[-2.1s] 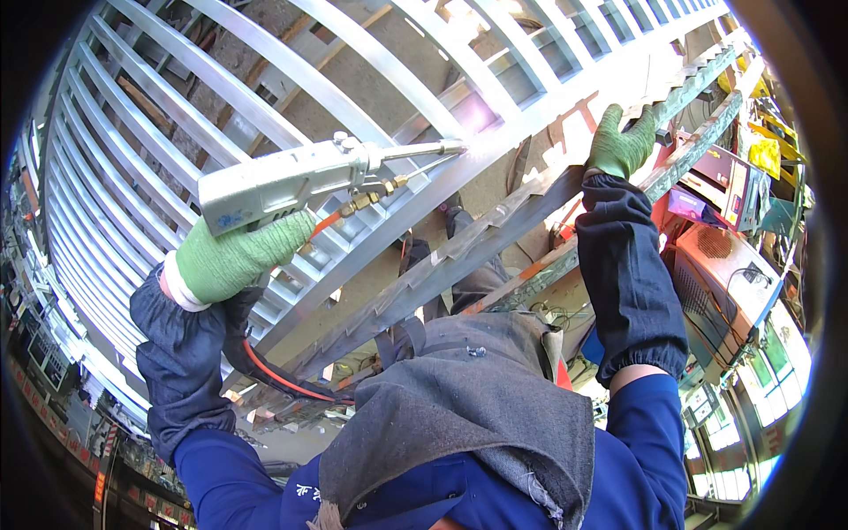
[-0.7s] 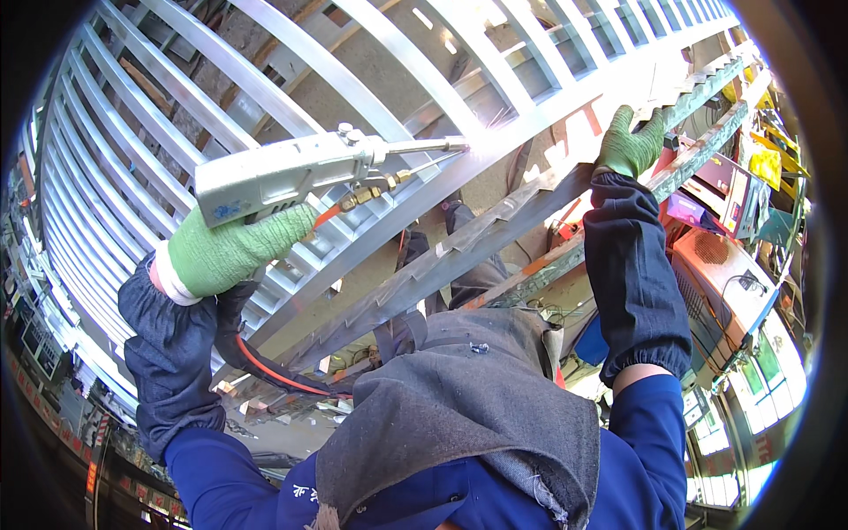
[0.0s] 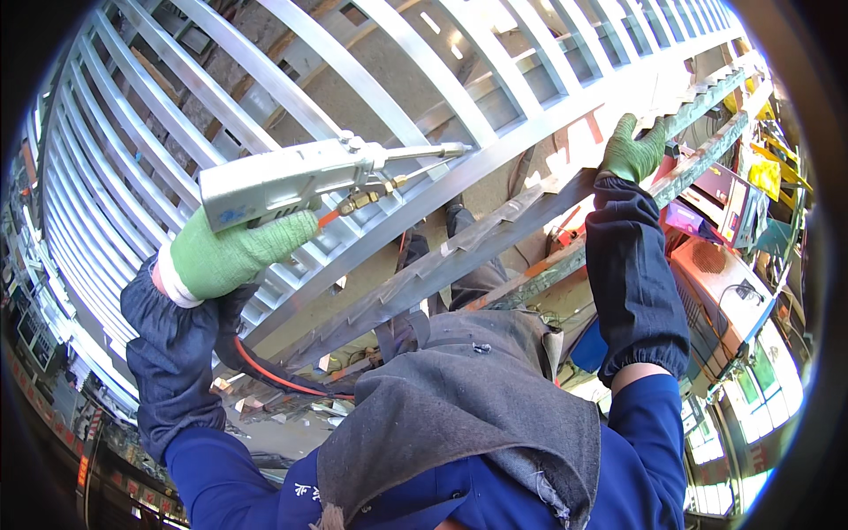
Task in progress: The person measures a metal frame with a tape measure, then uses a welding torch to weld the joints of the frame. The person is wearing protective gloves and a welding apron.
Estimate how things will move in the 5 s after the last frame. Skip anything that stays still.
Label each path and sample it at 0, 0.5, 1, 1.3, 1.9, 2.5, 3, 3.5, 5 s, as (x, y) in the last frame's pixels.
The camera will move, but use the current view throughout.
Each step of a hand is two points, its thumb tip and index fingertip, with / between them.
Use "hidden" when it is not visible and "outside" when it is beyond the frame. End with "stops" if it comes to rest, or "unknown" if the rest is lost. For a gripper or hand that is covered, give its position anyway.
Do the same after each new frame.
silver handheld welding torch: (295, 179) (270, 208) (270, 207) (270, 208) (267, 211) (262, 215) (257, 228) (238, 252) (238, 254)
left hand: (310, 219)/(312, 204) (280, 247)/(282, 230) (282, 249)/(282, 224) (280, 251)/(281, 224) (279, 255)/(281, 226) (274, 261)/(275, 232) (267, 277)/(271, 231) (251, 301)/(253, 256) (249, 303)/(249, 265)

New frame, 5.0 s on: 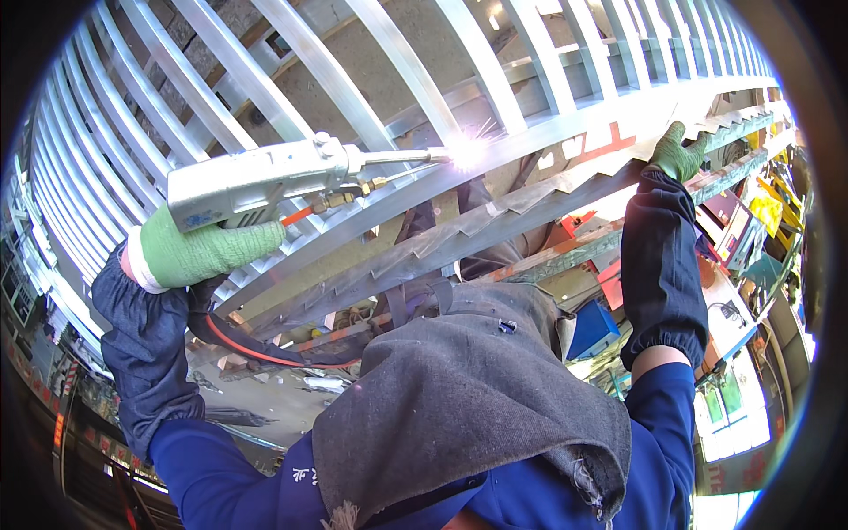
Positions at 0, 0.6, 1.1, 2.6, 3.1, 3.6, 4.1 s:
silver handheld welding torch: (265, 179) (261, 186) (245, 231) outside (135, 349) (230, 212) (233, 205)
left hand: (272, 241)/(276, 195) (270, 243)/(271, 200) (262, 292)/(253, 240) outside (154, 393)/(158, 363) (240, 249)/(244, 245) (239, 245)/(242, 241)
right hand: (679, 124)/(703, 132) (679, 124)/(703, 132) (676, 109)/(701, 121) (604, 143)/(610, 138) (600, 153)/(602, 158) (610, 172)/(599, 167) (611, 175)/(601, 174)

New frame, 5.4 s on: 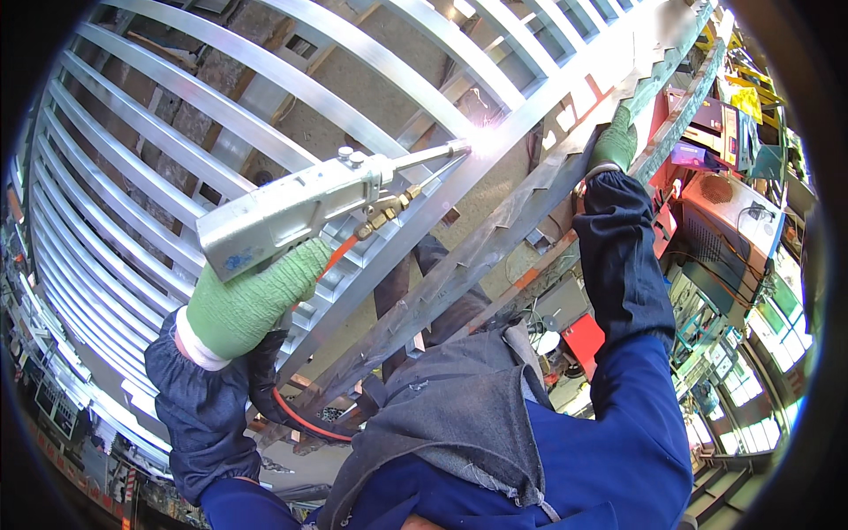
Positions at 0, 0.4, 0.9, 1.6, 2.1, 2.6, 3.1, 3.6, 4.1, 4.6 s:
silver handheld welding torch: (294, 208) (291, 212) (289, 219) (257, 268) (261, 267) (261, 267) (261, 268) (259, 270) (258, 274) (259, 284)
left hand: (312, 249)/(311, 253) (308, 254)/(307, 257) (308, 257)/(307, 260) (279, 304)/(280, 291) (285, 307)/(282, 290) (285, 307)/(282, 290) (284, 310)/(281, 293) (281, 311)/(278, 293) (278, 316)/(279, 295) (280, 327)/(278, 297)

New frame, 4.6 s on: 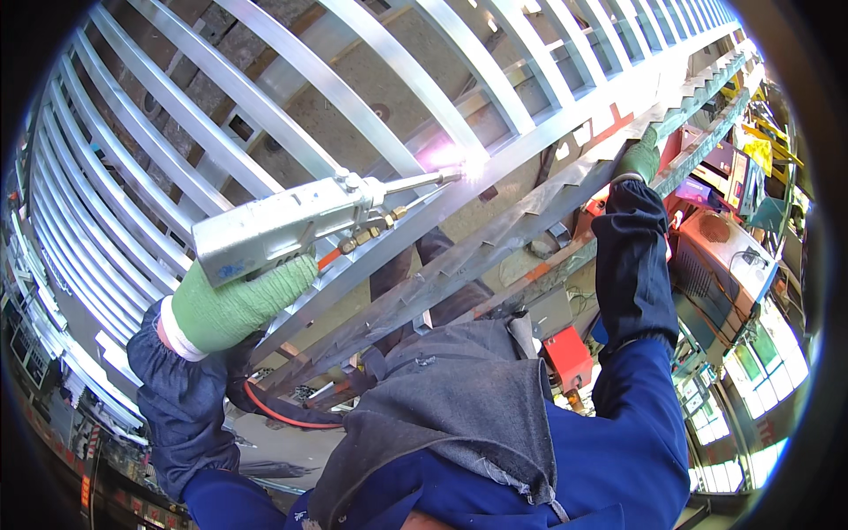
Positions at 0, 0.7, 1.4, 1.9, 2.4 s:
silver handheld welding torch: (288, 223) (262, 255) (260, 251) (259, 253) (258, 258)
left hand: (305, 272)/(304, 242) (279, 311)/(278, 273) (274, 306)/(274, 262) stops
right hand: (648, 126)/(638, 139) (647, 125)/(638, 137) (643, 134)/(650, 128) stops

